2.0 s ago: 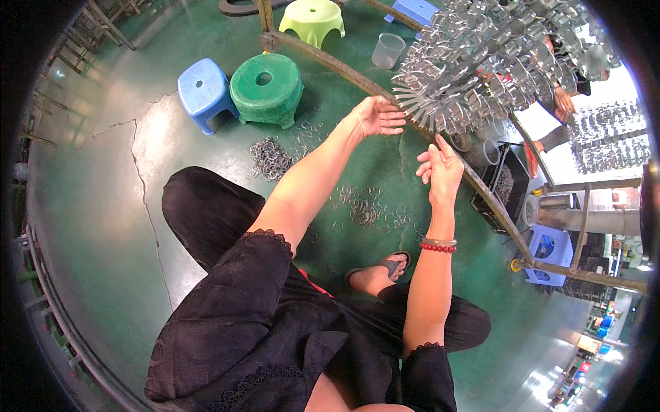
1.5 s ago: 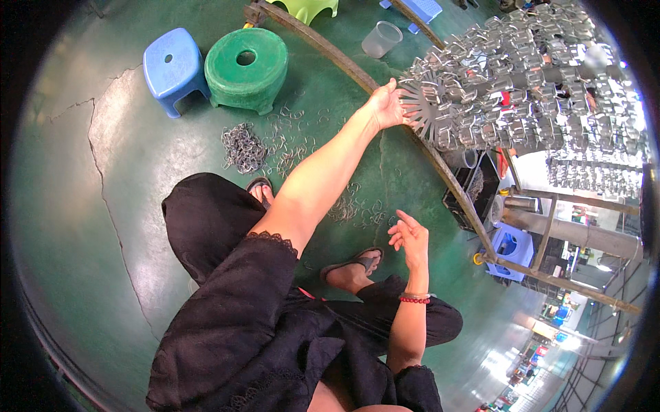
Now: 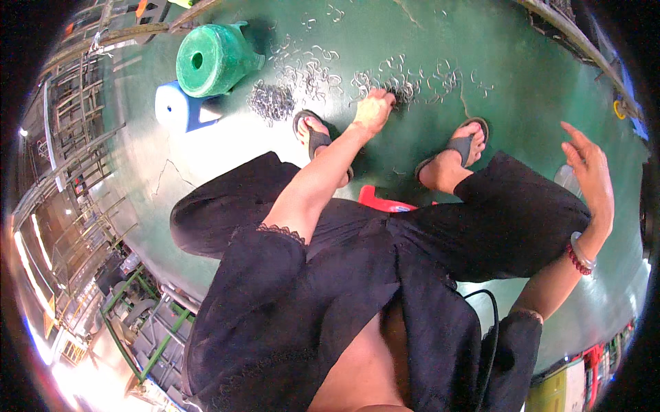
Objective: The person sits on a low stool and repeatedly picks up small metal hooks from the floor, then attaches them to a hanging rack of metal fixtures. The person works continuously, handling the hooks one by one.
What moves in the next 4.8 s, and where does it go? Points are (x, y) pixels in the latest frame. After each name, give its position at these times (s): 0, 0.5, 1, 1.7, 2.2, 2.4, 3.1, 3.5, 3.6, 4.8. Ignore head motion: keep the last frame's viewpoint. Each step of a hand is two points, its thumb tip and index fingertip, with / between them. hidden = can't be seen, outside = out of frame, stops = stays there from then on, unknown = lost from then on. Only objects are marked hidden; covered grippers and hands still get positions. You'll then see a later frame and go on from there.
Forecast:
small curved metal hook: hidden hidden hidden (377, 29) (359, 11) outside outside outside outside outside
left hand: (391, 110)/(392, 103) (408, 132)/(403, 124) (391, 180)/(391, 175) (369, 39)/(370, 32) (358, 23)/(360, 20) (352, 9)/(361, 7) outside outside outside outside
right hand: (566, 145)/(565, 126) (570, 156)/(569, 133) (558, 152)/(557, 132) outside outside outside outside outside outside outside

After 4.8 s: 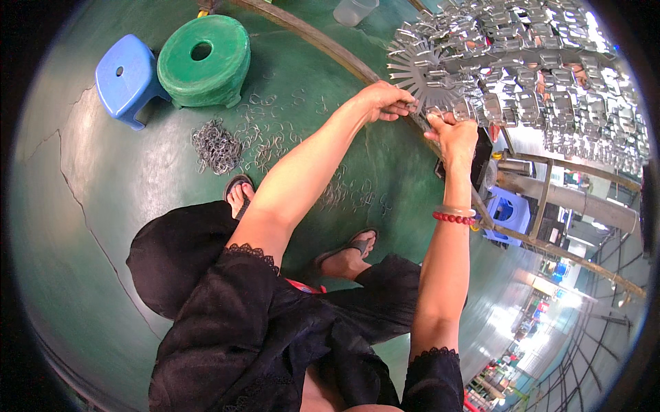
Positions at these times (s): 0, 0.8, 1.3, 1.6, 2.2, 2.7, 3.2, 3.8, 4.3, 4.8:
hanging rack of metal fixtures: (500, 67) (508, 83) (499, 87) (498, 95) (504, 73) (495, 58) (509, 47) (544, 42) (560, 57) (545, 41)
small curved metal hook: (419, 107) (424, 125) (422, 126) (421, 127) (417, 123) (412, 121) hidden hidden hidden hidden
left hand: (415, 99)/(414, 103) (415, 115)/(418, 118) (414, 116)/(417, 119) (414, 116)/(416, 119) (406, 113)/(410, 116) (403, 114)/(406, 116) (398, 112)/(401, 114) (400, 111)/(402, 113) (401, 110)/(403, 114) (345, 26)/(379, 46)
right hand: (430, 116)/(435, 119) (433, 127)/(439, 132) (431, 126)/(442, 131) (428, 127)/(437, 132) (432, 130)/(431, 130) (450, 126)/(443, 133) (491, 136)/(486, 134) (490, 152)/(484, 148) (428, 184)/(424, 185) (405, 202)/(402, 204)

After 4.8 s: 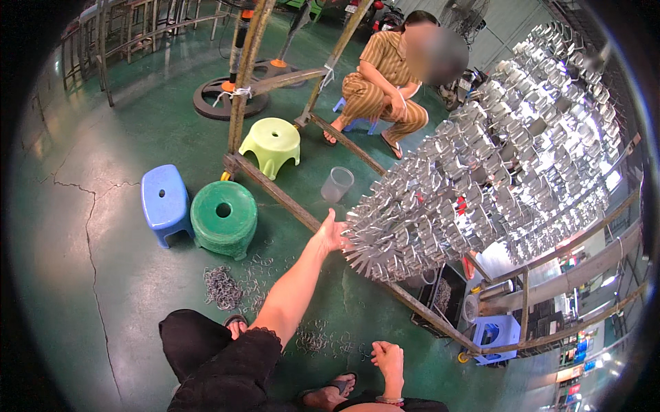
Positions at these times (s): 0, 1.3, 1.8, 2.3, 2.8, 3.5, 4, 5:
hanging rack of metal fixtures: (485, 170) (437, 216) (413, 219) (393, 223) (385, 206) (412, 227) (419, 230) (388, 260)
left hand: (328, 208)/(354, 222) (348, 220)/(359, 223) (337, 226)/(347, 227) (330, 231)/(343, 230) (315, 229)/(330, 226) (309, 267)/(331, 262) (295, 269)/(315, 265) (274, 314)/(274, 311)
right hand: (376, 344)/(375, 346) (362, 272)/(368, 262) (361, 264)/(365, 252) (364, 286)/(364, 278) (374, 298)/(386, 286) (377, 277)/(379, 277) (393, 275)/(394, 280) (394, 286)/(398, 289)

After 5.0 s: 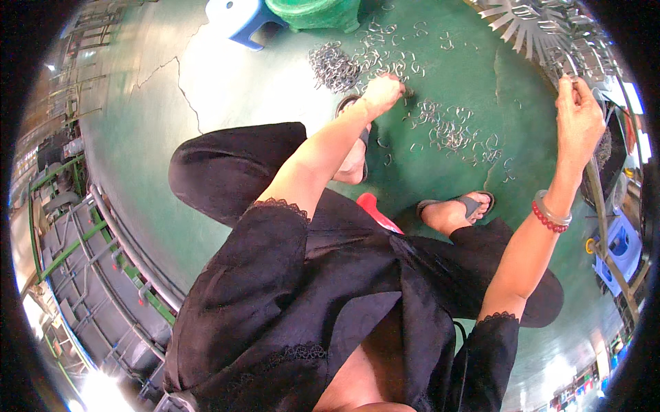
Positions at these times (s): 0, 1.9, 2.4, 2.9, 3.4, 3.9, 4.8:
small curved metal hook: (406, 93) (542, 86) (536, 53) (542, 58) (551, 73) (551, 78) (550, 79)
left hand: (399, 95)/(399, 92) (539, 91)/(539, 93) (522, 34)/(528, 44) (530, 43)/(533, 49) (540, 63)/(545, 69) (540, 68)/(546, 74) (541, 70)/(547, 75)
right hand: (564, 75)/(568, 86) (554, 93)/(555, 93) (557, 68)/(561, 71) (563, 75)/(569, 77) (564, 82)/(569, 80) stops

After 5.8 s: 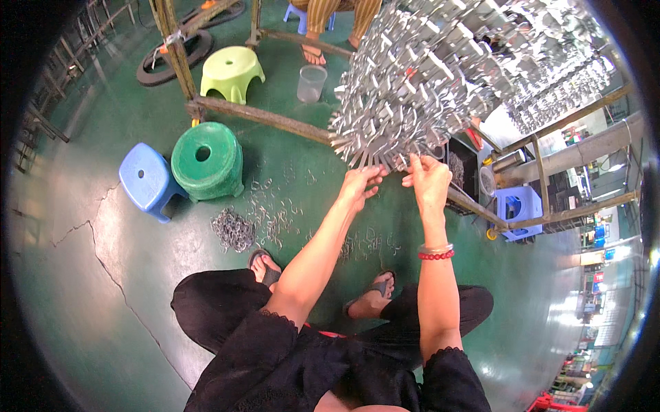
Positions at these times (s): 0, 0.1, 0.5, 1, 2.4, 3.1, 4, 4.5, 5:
hanging rack of metal fixtures: (428, 77) (420, 71) (419, 68) (403, 100) (425, 71) (413, 79) (410, 85) (407, 90) (411, 61)
left hand: (375, 169)/(379, 168) (373, 169)/(377, 168) (369, 170)/(371, 169) (371, 172)/(373, 169) (340, 141)/(339, 137) (339, 147)/(338, 141) (341, 145)/(346, 142) (337, 149)/(338, 146) (329, 151)/(334, 147)
right hand: (411, 154)/(410, 164) (410, 153)/(408, 163) (451, 142)/(451, 139) (473, 144)/(466, 142) (354, 211)/(349, 206) (350, 157)/(344, 156) (351, 157)/(344, 157) (349, 162)/(343, 163) (345, 159)/(340, 160)

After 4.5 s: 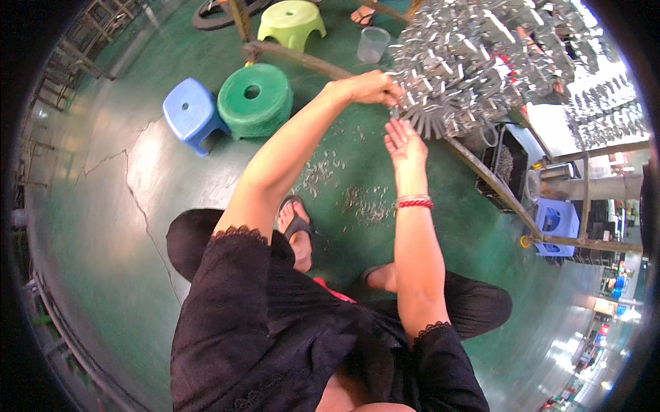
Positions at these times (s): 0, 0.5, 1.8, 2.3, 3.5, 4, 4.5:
hanging rack of metal fixtures: (469, 62) (476, 35) (466, 64) (463, 66) (459, 64) (471, 59) (470, 41)
left hand: (391, 107)/(393, 105) (382, 107)/(389, 106) (391, 120)/(377, 103) (384, 121)/(379, 113) (392, 121)/(381, 111) (390, 120)/(377, 109) (389, 124)/(373, 107)

